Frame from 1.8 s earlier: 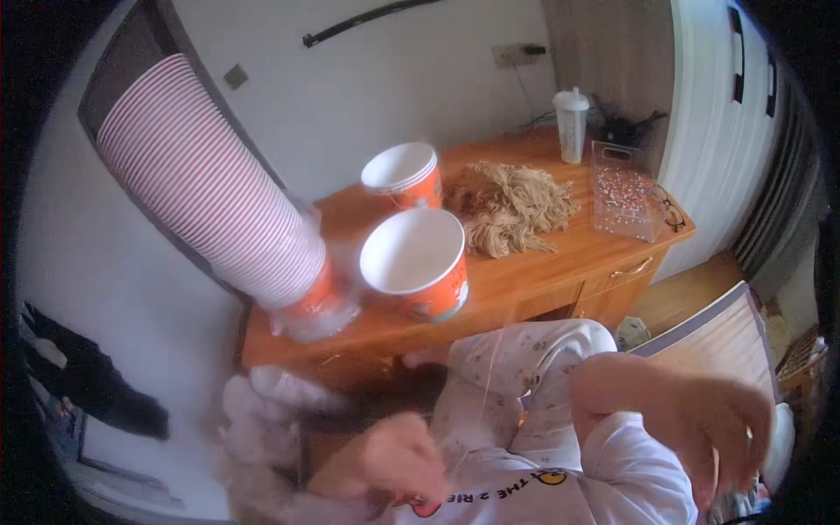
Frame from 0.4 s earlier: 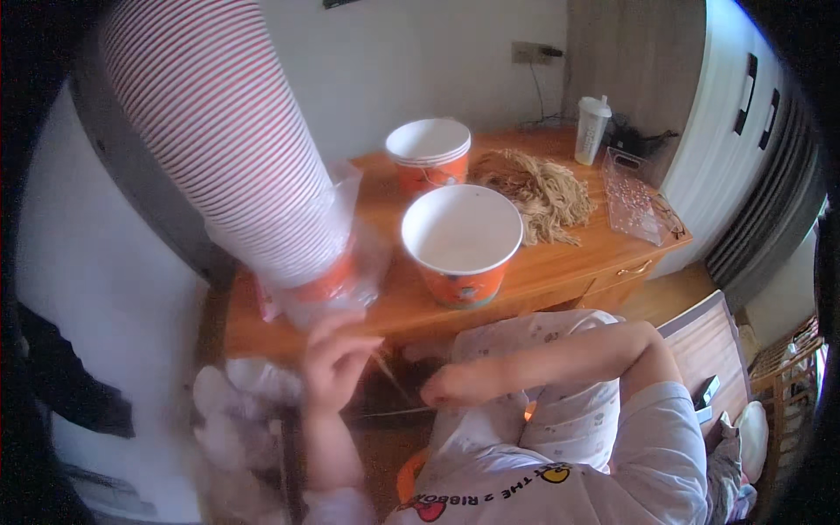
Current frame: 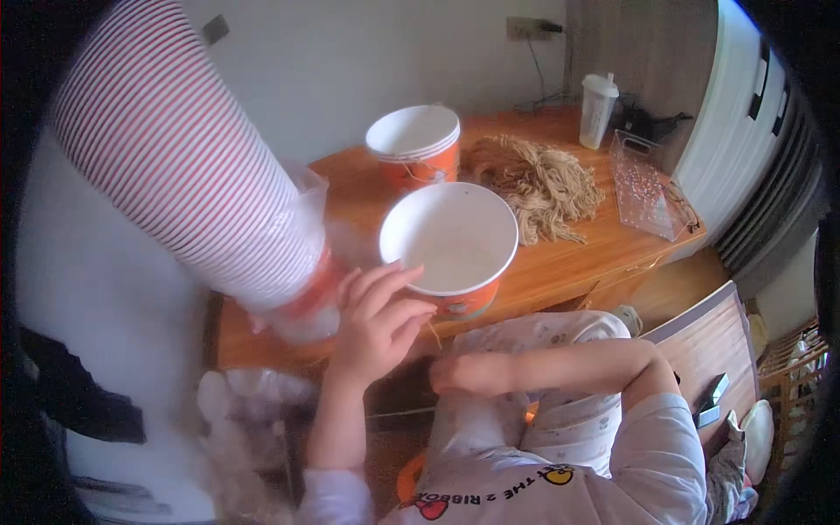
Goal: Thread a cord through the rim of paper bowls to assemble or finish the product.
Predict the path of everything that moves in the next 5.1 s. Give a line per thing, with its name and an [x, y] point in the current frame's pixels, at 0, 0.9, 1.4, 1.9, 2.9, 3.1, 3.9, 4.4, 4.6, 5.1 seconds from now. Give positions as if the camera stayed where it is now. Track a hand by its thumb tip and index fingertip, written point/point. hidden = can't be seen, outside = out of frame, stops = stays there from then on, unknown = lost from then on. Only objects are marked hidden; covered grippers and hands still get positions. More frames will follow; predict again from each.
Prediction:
thin tan twine cord: [434, 336] hidden hidden [435, 339] [445, 340] [443, 338] [444, 305] [452, 321] [461, 319] [464, 329]
left hand: [417, 317]/[425, 311] [437, 340]/[436, 326] [424, 353]/[419, 350] [403, 316]/[406, 322] [409, 308]/[409, 311] [416, 305]/[409, 307] [427, 313]/[437, 312] [449, 320]/[452, 311] [441, 323]/[441, 314] [441, 323]/[437, 320]
right hand: [454, 394]/[442, 390] [481, 348]/[481, 327] [472, 354]/[475, 329] [499, 334]/[503, 328] [513, 336]/[519, 328] [497, 304]/[497, 283] [478, 356]/[473, 348] [465, 357]/[472, 350] [482, 337]/[490, 339] [485, 363]/[496, 355]

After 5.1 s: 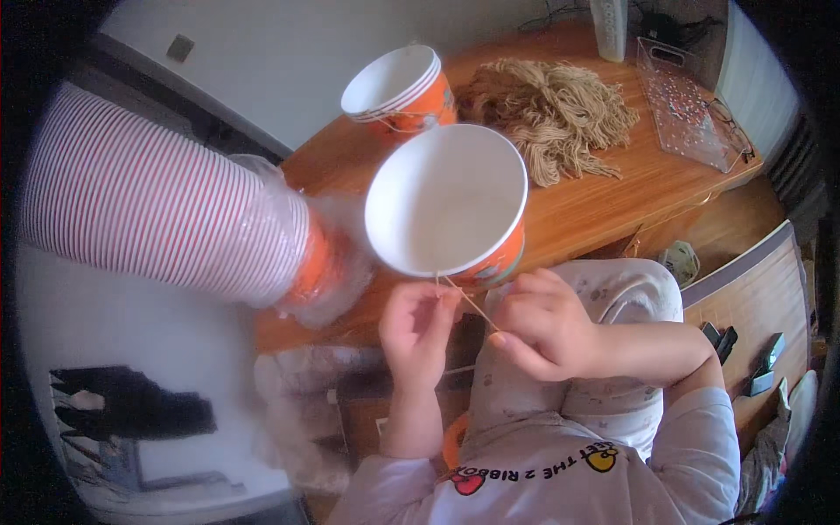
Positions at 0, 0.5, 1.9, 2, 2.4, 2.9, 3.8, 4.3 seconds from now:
thin tan twine cord: [470, 302] [446, 285] [434, 289] [432, 296] [437, 291] stops
left hand: [445, 295]/[440, 291] [452, 301]/[442, 296] [433, 311]/[424, 308] [431, 311]/[422, 306] [434, 316]/[424, 313] [435, 314]/[422, 305] [429, 312]/[424, 308] [437, 314]/[430, 311]
right hand: [493, 343]/[507, 333] [487, 314]/[488, 289] [462, 320]/[433, 299] [462, 320]/[443, 299] [460, 323]/[431, 303] [460, 324]/[439, 301] [463, 328]/[449, 307] [465, 328]/[451, 310]

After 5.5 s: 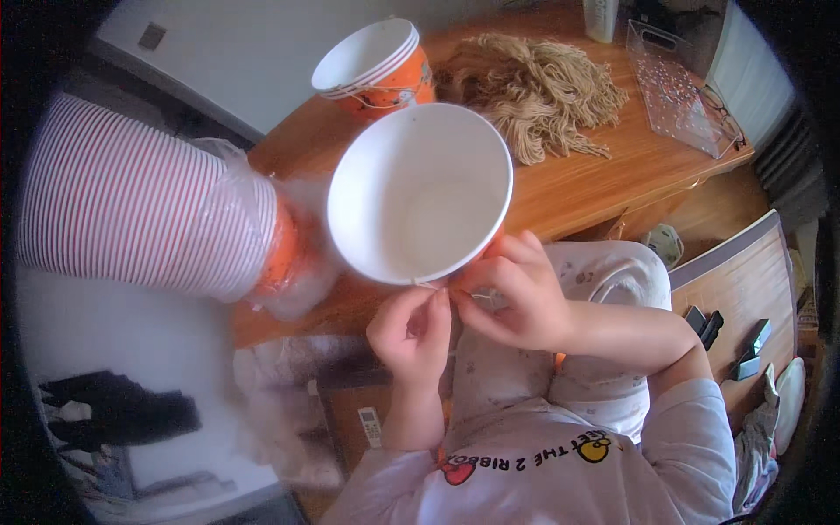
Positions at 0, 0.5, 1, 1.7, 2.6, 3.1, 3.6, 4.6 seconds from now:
orange paper bowl with white inside: [421, 196] [421, 196] [421, 196] [421, 196] [421, 308] [450, 200] [448, 195] [451, 191]
thin tan twine cord: [429, 286] [433, 293] [430, 291] [442, 316] [477, 264] [505, 221] [519, 197] [541, 175]
left hand: [439, 292]/[432, 287] [428, 287]/[427, 284] [414, 290]/[428, 289] [391, 296]/[386, 281] [316, 353]/[322, 307] [482, 361]/[506, 358] [477, 284]/[501, 277] [499, 335]/[512, 315]
right hand: [463, 298]/[471, 287] [462, 303]/[466, 292] [463, 314]/[465, 295] [464, 371]/[465, 361] [569, 298]/[551, 314] [534, 276]/[529, 270] [569, 243]/[550, 251] [506, 337]/[533, 315]

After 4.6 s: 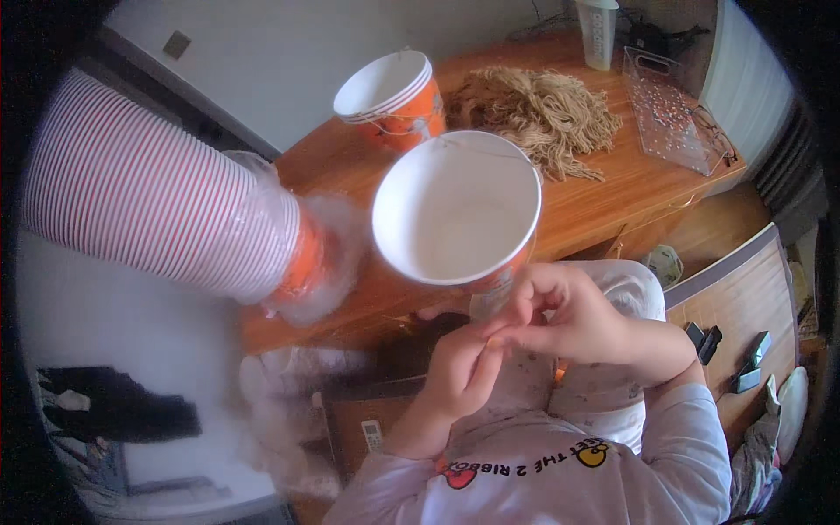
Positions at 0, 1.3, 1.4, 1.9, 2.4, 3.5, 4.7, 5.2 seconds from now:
thin tan twine cord: [535, 197] [532, 169] [531, 166] [534, 169] [530, 170] [526, 171] [514, 162] [514, 162]
left hand: [498, 341]/[510, 323] [461, 290]/[478, 299] [460, 289]/[470, 299] [435, 300]/[442, 295] [441, 301]/[439, 294] [454, 298]/[441, 295] [437, 301]/[430, 301] [444, 301]/[430, 294]
right hand: [503, 338]/[527, 319] [494, 316]/[484, 287] [484, 308]/[453, 276] [485, 340]/[473, 321] [483, 334]/[479, 310] [486, 314]/[499, 300] [461, 316]/[465, 310] [463, 319]/[469, 309]

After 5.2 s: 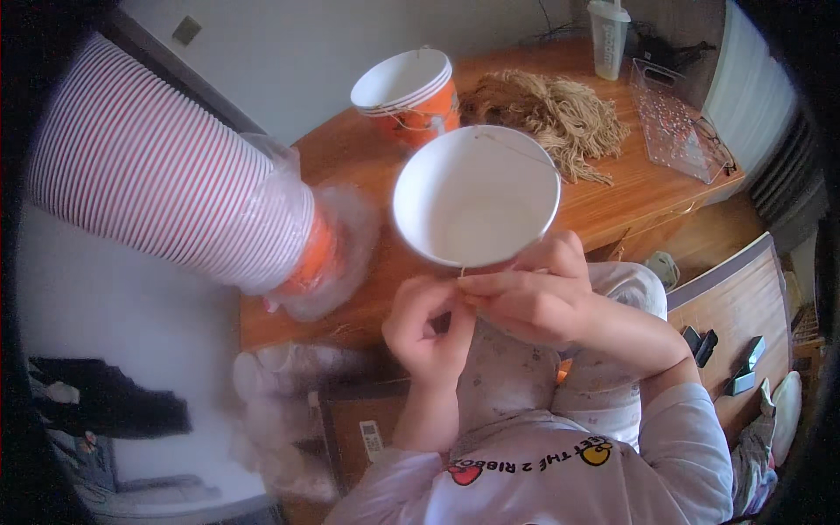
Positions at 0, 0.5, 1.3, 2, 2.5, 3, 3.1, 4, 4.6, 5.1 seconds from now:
thin tan twine cord: [541, 160] [542, 163] [545, 164] [542, 167] [542, 169] [541, 169] [540, 170] [539, 170] [539, 177] [539, 180]
left hand: [464, 295]/[451, 287] [466, 303]/[461, 292] [461, 299]/[456, 292] [466, 289]/[464, 286] [470, 289]/[465, 288] [464, 288]/[458, 285] [458, 287]/[453, 281] [476, 290]/[472, 284] [464, 289]/[462, 287] [475, 295]/[471, 292]
right hand: [488, 311]/[496, 300] [488, 302]/[501, 295] [489, 306]/[502, 294] [495, 291]/[508, 270] [494, 302]/[514, 278] [505, 296]/[525, 278] [504, 293]/[523, 276] [508, 305]/[521, 291] [512, 303]/[525, 297] [513, 309]/[528, 298]

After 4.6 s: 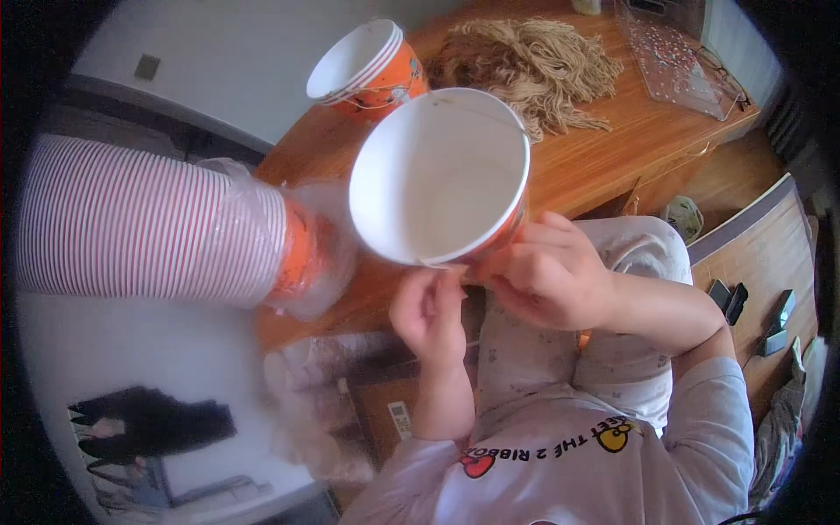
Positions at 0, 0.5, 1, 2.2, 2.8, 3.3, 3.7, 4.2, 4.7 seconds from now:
orange paper bowl with white inside: [440, 180] [440, 180] [440, 180] [431, 206] [314, 50] [335, 26] [328, 47] [356, 58] [360, 54]
thin tan twine cord: [524, 133] [524, 135] [523, 138] [520, 157] hidden hidden hidden [388, 95] [388, 95]
left hand: [447, 273]/[445, 271] [461, 278]/[457, 275] [467, 282]/[458, 276] [417, 291]/[393, 290] [269, 102]/[256, 88] [322, 23]/[308, 34] [323, 67]/[319, 71] [364, 67]/[355, 78] [332, 49]/[326, 0]
right hand: [498, 285]/[507, 280] [499, 292]/[508, 283] [499, 288]/[506, 275] [549, 224]/[536, 180] [513, 183]/[491, 153] [502, 202]/[492, 189] [502, 209]/[492, 196] [503, 212]/[498, 202] [508, 209]/[506, 198]

